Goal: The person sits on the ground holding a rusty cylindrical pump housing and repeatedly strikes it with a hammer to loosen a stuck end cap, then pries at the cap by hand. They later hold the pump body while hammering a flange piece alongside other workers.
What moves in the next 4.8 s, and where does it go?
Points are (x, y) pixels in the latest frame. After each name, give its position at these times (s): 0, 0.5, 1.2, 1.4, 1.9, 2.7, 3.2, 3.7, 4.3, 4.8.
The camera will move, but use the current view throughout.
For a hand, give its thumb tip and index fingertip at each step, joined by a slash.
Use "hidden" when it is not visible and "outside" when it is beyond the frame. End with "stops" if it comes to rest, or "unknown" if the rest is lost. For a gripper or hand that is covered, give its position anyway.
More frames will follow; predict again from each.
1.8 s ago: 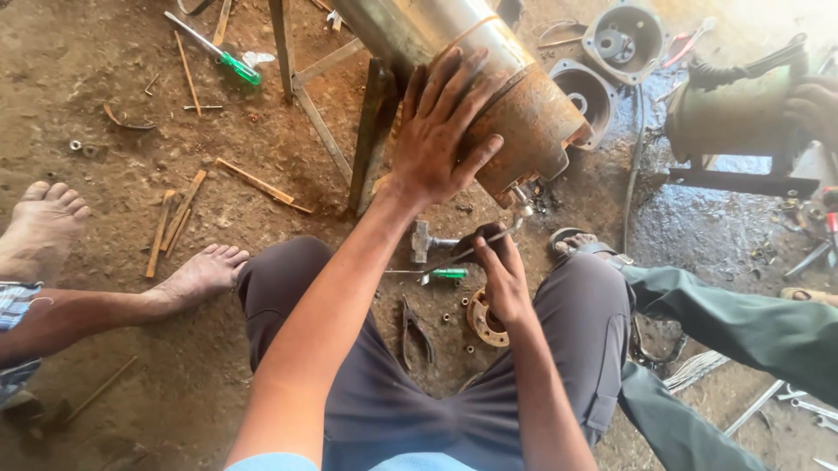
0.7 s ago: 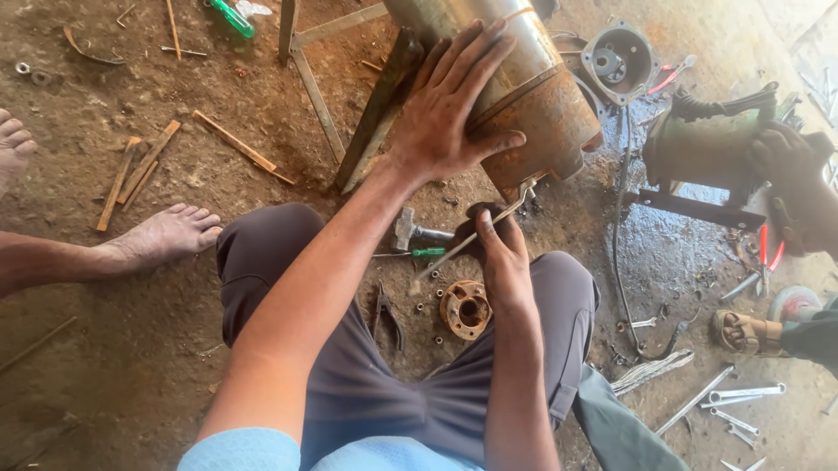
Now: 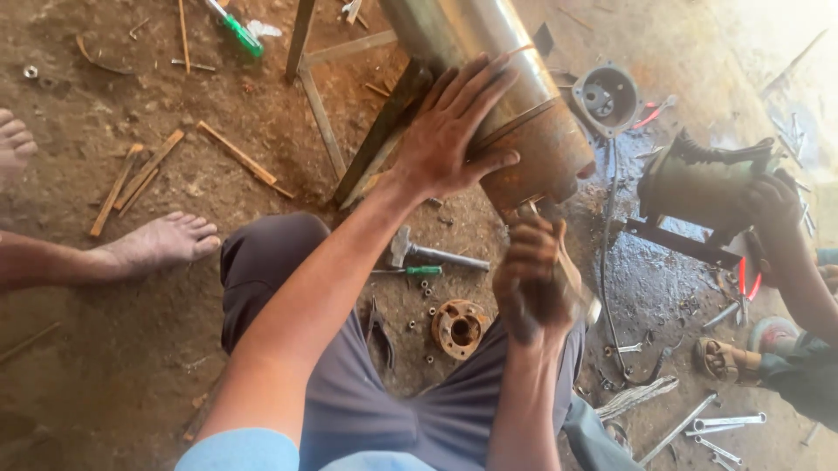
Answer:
silver ring spanner: (560, 262) (512, 239) (511, 214) (481, 239) (453, 281) (462, 252) (448, 258) (454, 279) (468, 256) (457, 250)
left hand: (520, 163)/(510, 73) (515, 153)/(504, 69) (513, 142)/(503, 60) (509, 147)/(501, 65) (491, 155)/(489, 75) (496, 154)/(491, 73) (482, 168)/(478, 97) (461, 125)/(477, 95) (479, 142)/(481, 92) (492, 151)/(484, 92)
right hand: (561, 232)/(554, 232) (525, 230)/(491, 237) (511, 202)/(465, 210) (516, 210)/(474, 242) (511, 265)/(466, 287) (495, 231)/(464, 235) (493, 244)/(448, 267) (505, 260)/(474, 288) (500, 251)/(461, 266) (493, 238)/(453, 255)

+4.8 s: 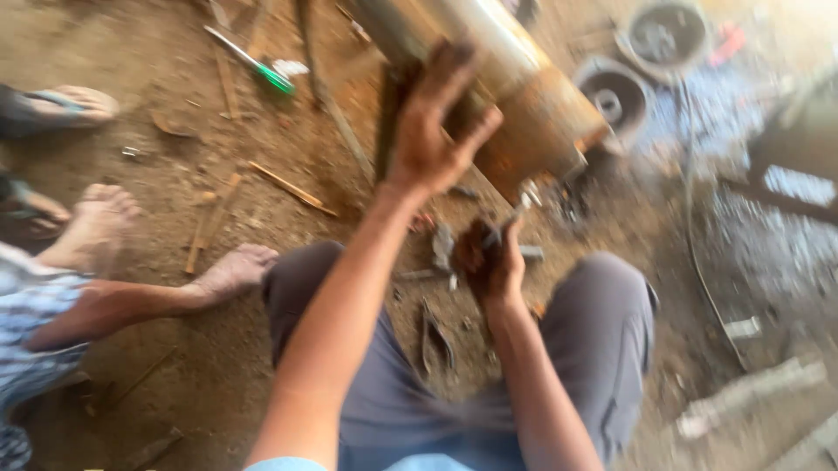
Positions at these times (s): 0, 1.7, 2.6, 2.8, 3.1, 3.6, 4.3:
silver ring spanner: (495, 235) (426, 295) hidden hidden hidden (397, 270) (397, 270)
long steel rod: hidden hidden (386, 236) (386, 233) (379, 243) (322, 259) (202, 410)
left hand: (496, 118)/(478, 55) (519, 116)/(500, 52) (387, 246)/(371, 233) (384, 235)/(379, 227) (382, 246)/(367, 239) (334, 240)/(333, 267) (195, 347)/(213, 389)
right hand: (527, 216)/(486, 241) (406, 291)/(427, 286) (440, 259)/(453, 211) (437, 253)/(454, 211) (438, 254)/(454, 211) (448, 255)/(453, 229) (475, 263)/(484, 281)

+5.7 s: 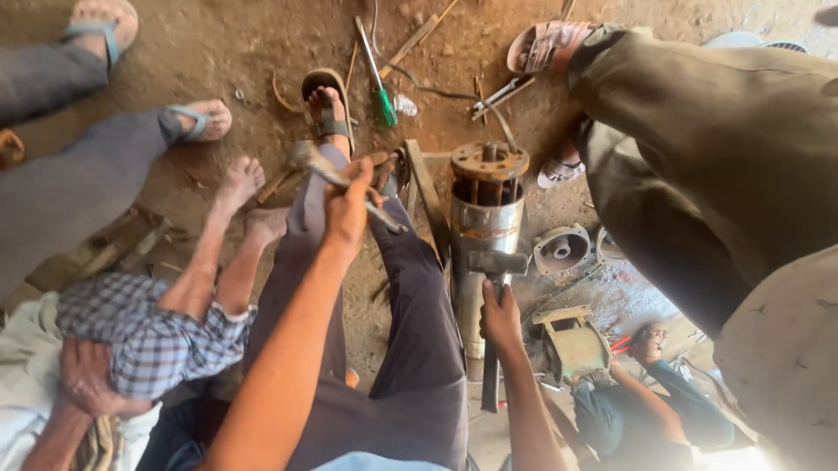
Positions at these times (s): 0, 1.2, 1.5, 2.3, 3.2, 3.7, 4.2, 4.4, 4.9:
metal-handled hammer: (495, 298) (569, 168) (597, 98) (582, 220) (538, 188) (576, 139) (622, 84) (543, 185) (672, 43)
long steel rod: (351, 187) (452, 179) (445, 176) (455, 174) (462, 183) (452, 177) stops
left hand: (368, 162)/(382, 160) (473, 187)/(447, 189) (472, 184)/(467, 185) (476, 182)/(473, 187) (479, 182)/(472, 196) (472, 176)/(473, 184) (473, 178)/(471, 190) stops
right hand: (486, 281)/(488, 292) (558, 179)/(579, 180) (578, 119)/(592, 113) (573, 226)/(572, 224) (541, 191)/(552, 183) (558, 158)/(562, 143) (602, 116)/(608, 113) (560, 189)/(569, 188) (602, 130)/(621, 94)

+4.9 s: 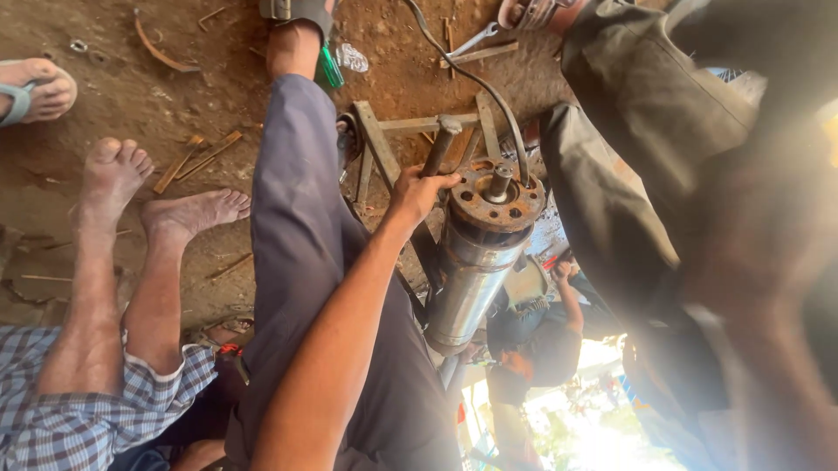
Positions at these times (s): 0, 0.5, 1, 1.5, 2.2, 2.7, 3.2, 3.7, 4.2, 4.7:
metal-handled hammer: (773, 118) (694, 164) (693, 140) (649, 174) (676, 135) (599, 227) (594, 230) (587, 207) (568, 176) (555, 207)
long steel rod: (431, 167) (437, 168) (441, 165) (442, 170) (444, 172) (431, 188) stops
left hand: (456, 179)/(446, 190) (458, 178)/(449, 178) (462, 173)/(455, 176) (463, 174)/(455, 176) (461, 177)/(451, 172) (452, 195)/(446, 189) (449, 200)/(438, 195) (450, 195)/(438, 187) (450, 194)/(432, 182) (448, 195)/(432, 190)
right hand: (666, 214)/(692, 167) (685, 211)/(682, 177) (678, 211)/(683, 173) (653, 234)/(655, 189) (666, 183)/(664, 144) (602, 254)/(598, 235) (601, 265)/(599, 239) (586, 253)/(598, 209) (593, 212)/(590, 182) (566, 238)/(570, 225)

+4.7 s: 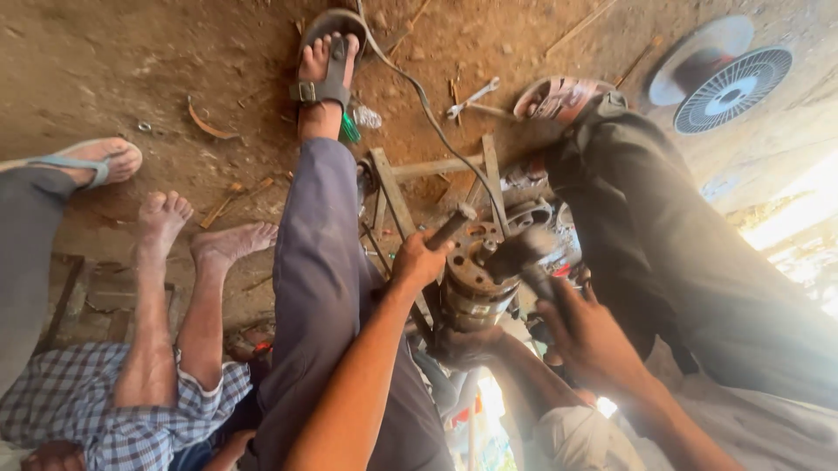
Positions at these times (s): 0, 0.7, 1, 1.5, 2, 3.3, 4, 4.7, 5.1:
metal-handled hammer: (537, 277) (521, 272) (494, 268) (445, 259) (389, 250) (486, 311) (564, 184) (524, 256) (509, 252)
long steel rod: (439, 238) (381, 189) (341, 177) (283, 95) hidden (390, 167) (398, 318) (408, 305) hidden
left hand: (452, 244)/(439, 236) (405, 183)/(391, 173) (354, 113)/(352, 135) outside/(296, 21) unknown
right hand: (543, 308)/(550, 293) (569, 209)/(545, 232) (667, 113)/(626, 140) (751, 52)/(695, 79) (473, 187)/(447, 198) (495, 330)/(472, 334) (561, 207)/(562, 203) (505, 276)/(527, 261) (495, 270)/(513, 252)

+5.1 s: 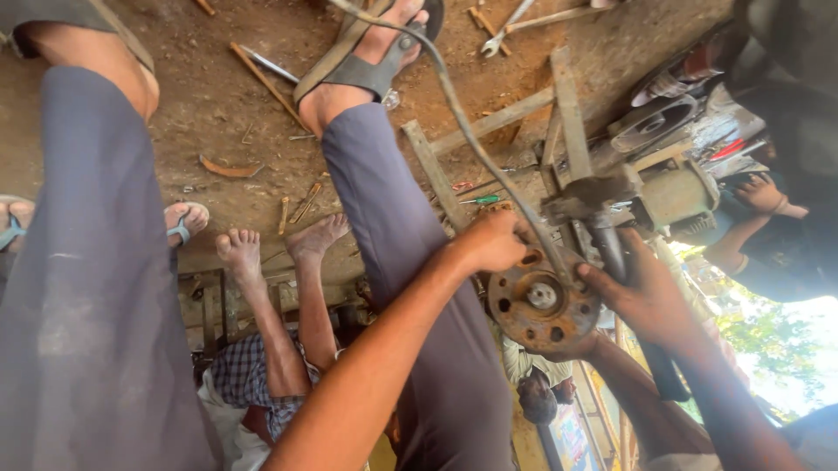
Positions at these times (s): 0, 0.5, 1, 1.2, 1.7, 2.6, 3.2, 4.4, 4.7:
metal-handled hammer: (605, 235) (614, 238) (613, 240) (610, 242) (601, 237) (705, 323) (755, 330) (304, 262) (180, 242)
long steel rod: hidden hidden hidden hidden hidden hidden (489, 325) (128, 247) outside
left hand: (525, 251)/(533, 242) (532, 250)/(533, 241) (523, 281)/(537, 256) (521, 318)/(537, 257) (517, 318)/(526, 241) (513, 327)/(524, 262) (513, 316)/(525, 250) (212, 170)/(220, 152) outside
right hand: (583, 270)/(614, 229) (589, 275)/(611, 242) (585, 278)/(613, 230) (585, 280)/(615, 234) (588, 269)/(619, 225) (704, 368)/(718, 322) (726, 396)/(748, 344) (290, 266)/(280, 282) (140, 213)/(141, 238)

